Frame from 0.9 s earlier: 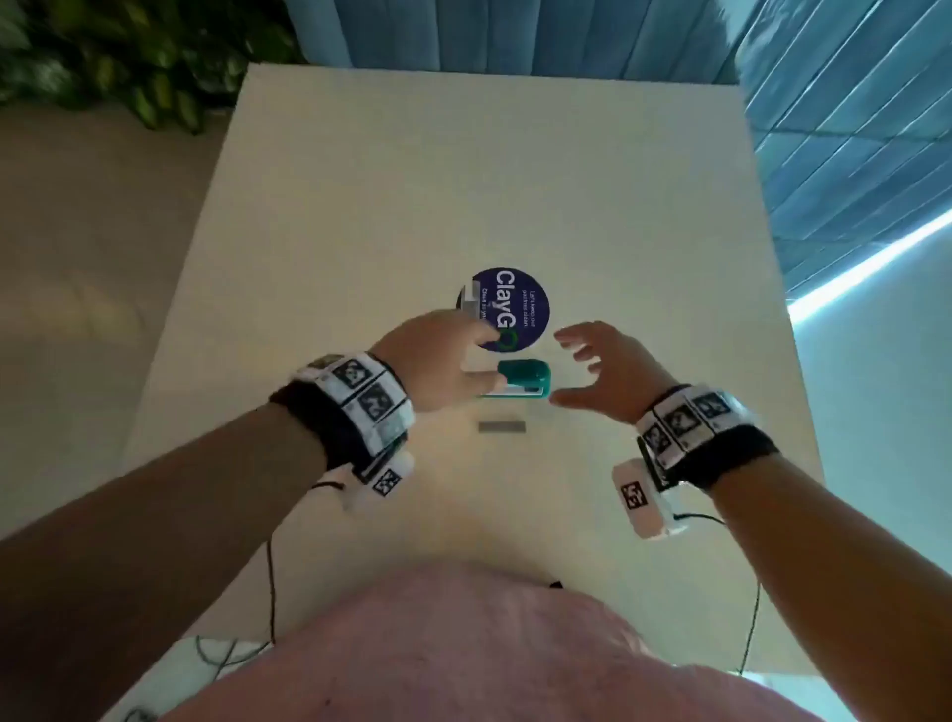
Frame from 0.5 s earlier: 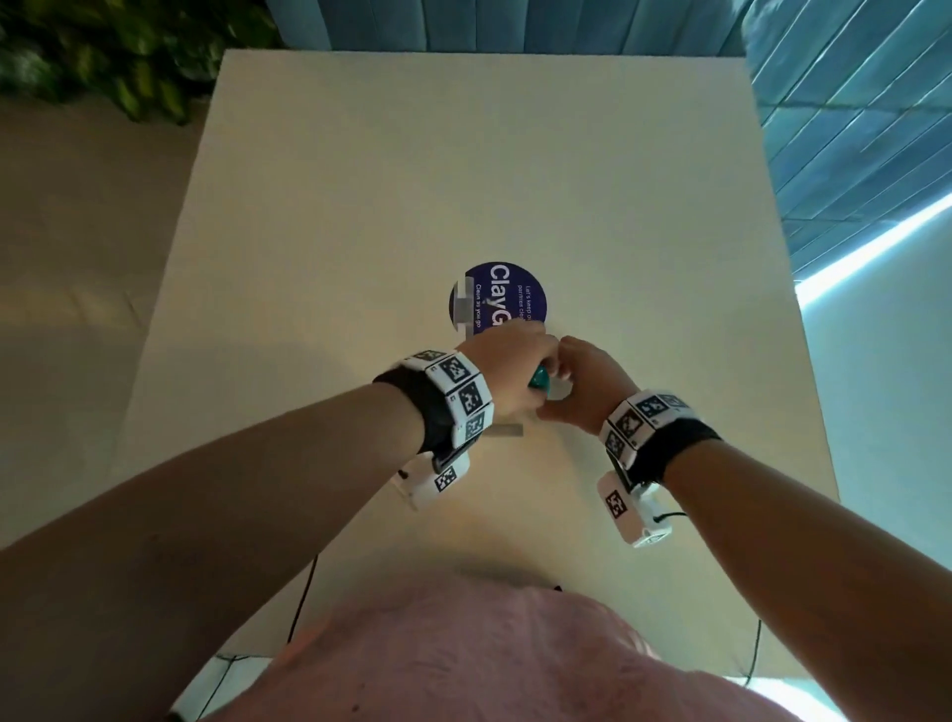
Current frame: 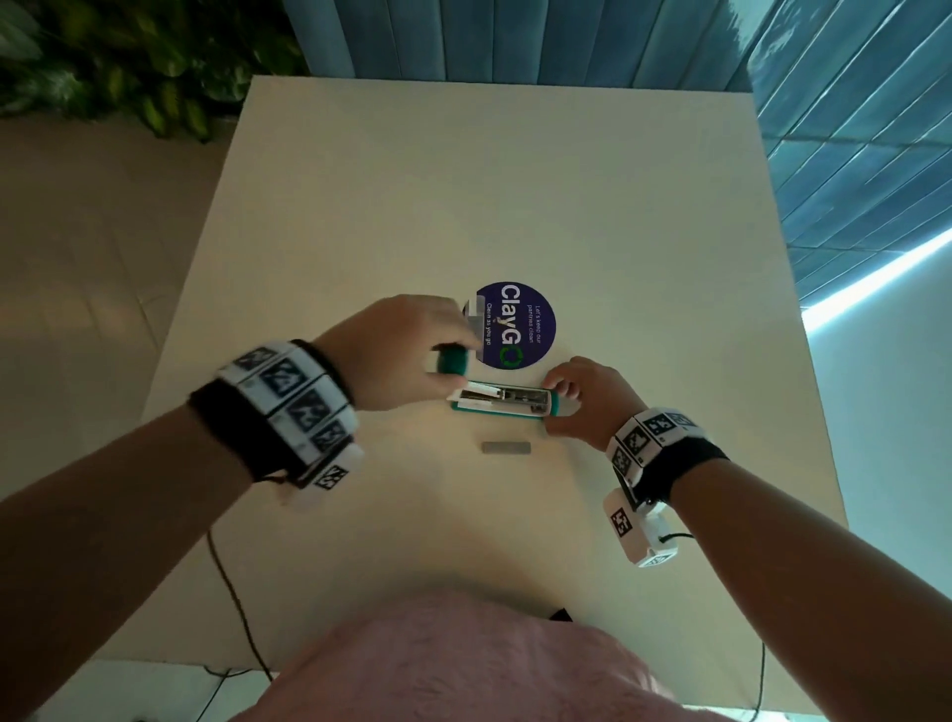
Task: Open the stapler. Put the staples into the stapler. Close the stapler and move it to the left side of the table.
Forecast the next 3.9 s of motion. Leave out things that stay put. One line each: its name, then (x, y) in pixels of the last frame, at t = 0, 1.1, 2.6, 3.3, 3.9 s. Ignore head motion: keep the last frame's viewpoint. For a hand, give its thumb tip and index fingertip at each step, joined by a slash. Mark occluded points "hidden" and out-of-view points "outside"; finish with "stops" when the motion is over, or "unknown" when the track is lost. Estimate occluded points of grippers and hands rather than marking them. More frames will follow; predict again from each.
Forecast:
teal stapler: (498, 396) (460, 397) (451, 395) (454, 398) (500, 395)
gray strip of staples: (506, 447) (506, 447) (527, 399) hidden hidden
left hand: (463, 380)/(478, 351) (367, 414)/(376, 384) (370, 413)/(378, 385) (372, 414)/(377, 384) (486, 396)/(490, 362)
right hand: (543, 427)/(543, 394) (494, 469)/(493, 433) (511, 392)/(508, 397) (537, 419)/(533, 389) (540, 423)/(533, 392)

